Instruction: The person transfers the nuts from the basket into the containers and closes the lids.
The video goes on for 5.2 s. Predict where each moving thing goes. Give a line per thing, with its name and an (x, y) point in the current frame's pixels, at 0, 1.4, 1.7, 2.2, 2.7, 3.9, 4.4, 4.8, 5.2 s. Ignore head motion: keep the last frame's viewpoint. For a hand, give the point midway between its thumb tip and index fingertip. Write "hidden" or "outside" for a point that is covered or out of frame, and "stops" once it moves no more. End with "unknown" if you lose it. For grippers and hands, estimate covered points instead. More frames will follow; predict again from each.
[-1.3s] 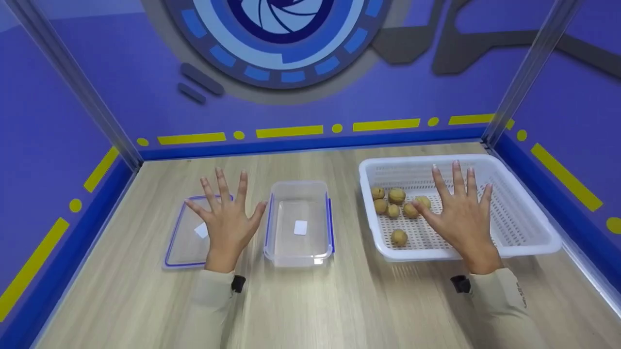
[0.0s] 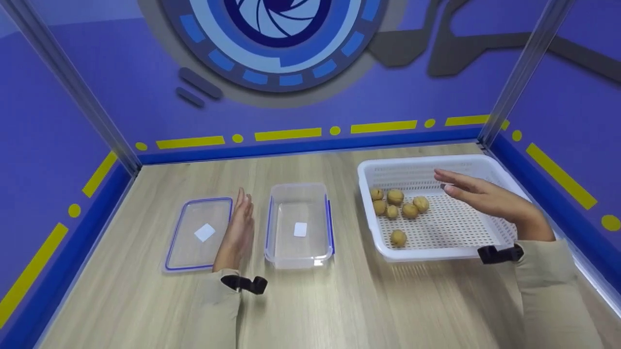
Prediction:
light brown walnut: (398, 238) (398, 238) (398, 238) (398, 238) (398, 240) (395, 234) (394, 227) (392, 224) (390, 215)
left hand: (248, 197) (271, 213) stops
right hand: (443, 186) (408, 222) (403, 229) (400, 239) (400, 243) (398, 240) (397, 232) (396, 229) (394, 220)

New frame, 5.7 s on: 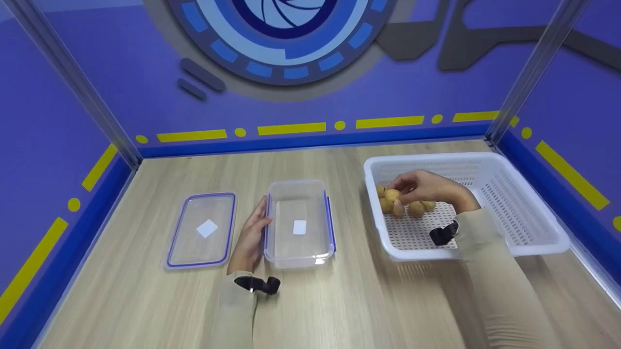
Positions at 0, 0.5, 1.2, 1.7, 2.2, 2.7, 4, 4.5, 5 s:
light brown walnut: (393, 196) (379, 185) (352, 177) (332, 178) (312, 181) (296, 186) (288, 205) (291, 210) (290, 212)
right hand: (395, 202) (380, 191) (354, 181) (334, 183) (315, 185) (300, 190) (292, 209) (294, 214) (295, 214)

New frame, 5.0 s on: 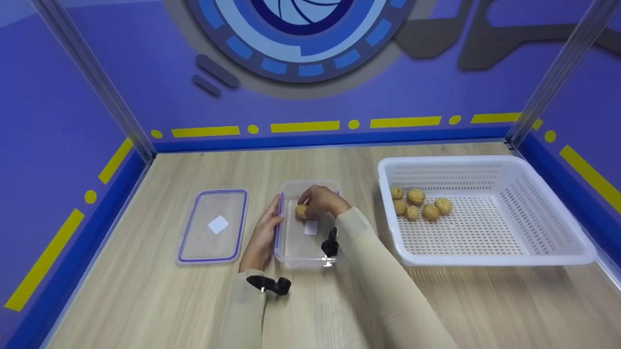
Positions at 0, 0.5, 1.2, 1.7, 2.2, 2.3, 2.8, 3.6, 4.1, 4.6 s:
right hand: (306, 214) (307, 210) (305, 203) (311, 200) (329, 190) (333, 188) (358, 179) (397, 184) (416, 191) (431, 195)

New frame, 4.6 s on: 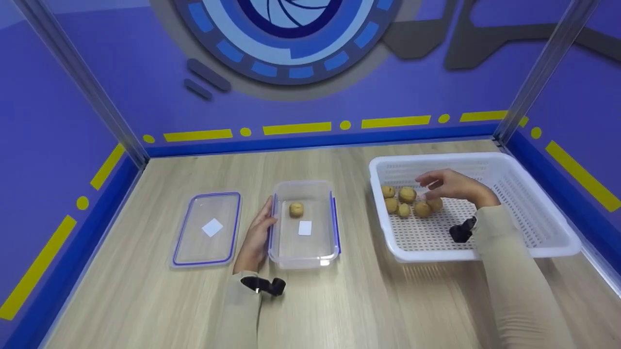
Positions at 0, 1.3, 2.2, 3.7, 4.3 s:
light brown walnut: (435, 204) (432, 202) (433, 201) (428, 179) (414, 173)
right hand: (421, 193) (431, 204) (433, 206) (429, 185) (416, 179)

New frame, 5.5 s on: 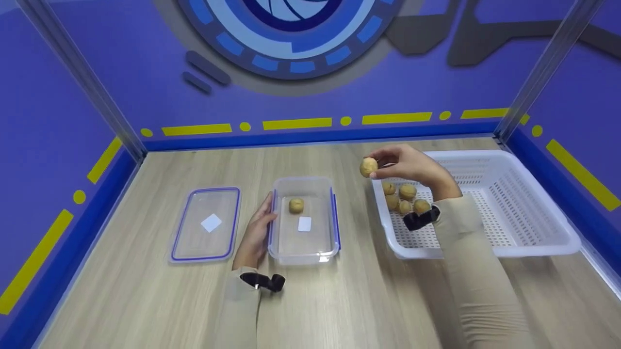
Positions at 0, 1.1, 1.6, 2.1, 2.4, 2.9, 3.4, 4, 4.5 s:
light brown walnut: (369, 167) (324, 180) (309, 183) (297, 185) (295, 189) (293, 196) (294, 206) (296, 218) (297, 225)
right hand: (371, 172) (326, 187) (311, 190) (300, 190) (299, 193) (298, 201) (297, 211) (300, 223) (301, 230)

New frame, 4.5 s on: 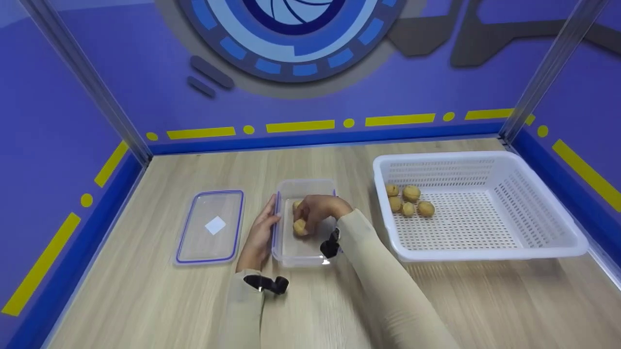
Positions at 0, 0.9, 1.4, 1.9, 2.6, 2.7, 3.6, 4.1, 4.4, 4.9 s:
right hand: (305, 233) (305, 228) (302, 223) (299, 212) (314, 191) (318, 189) (358, 180) (380, 179) (391, 182) (404, 183)

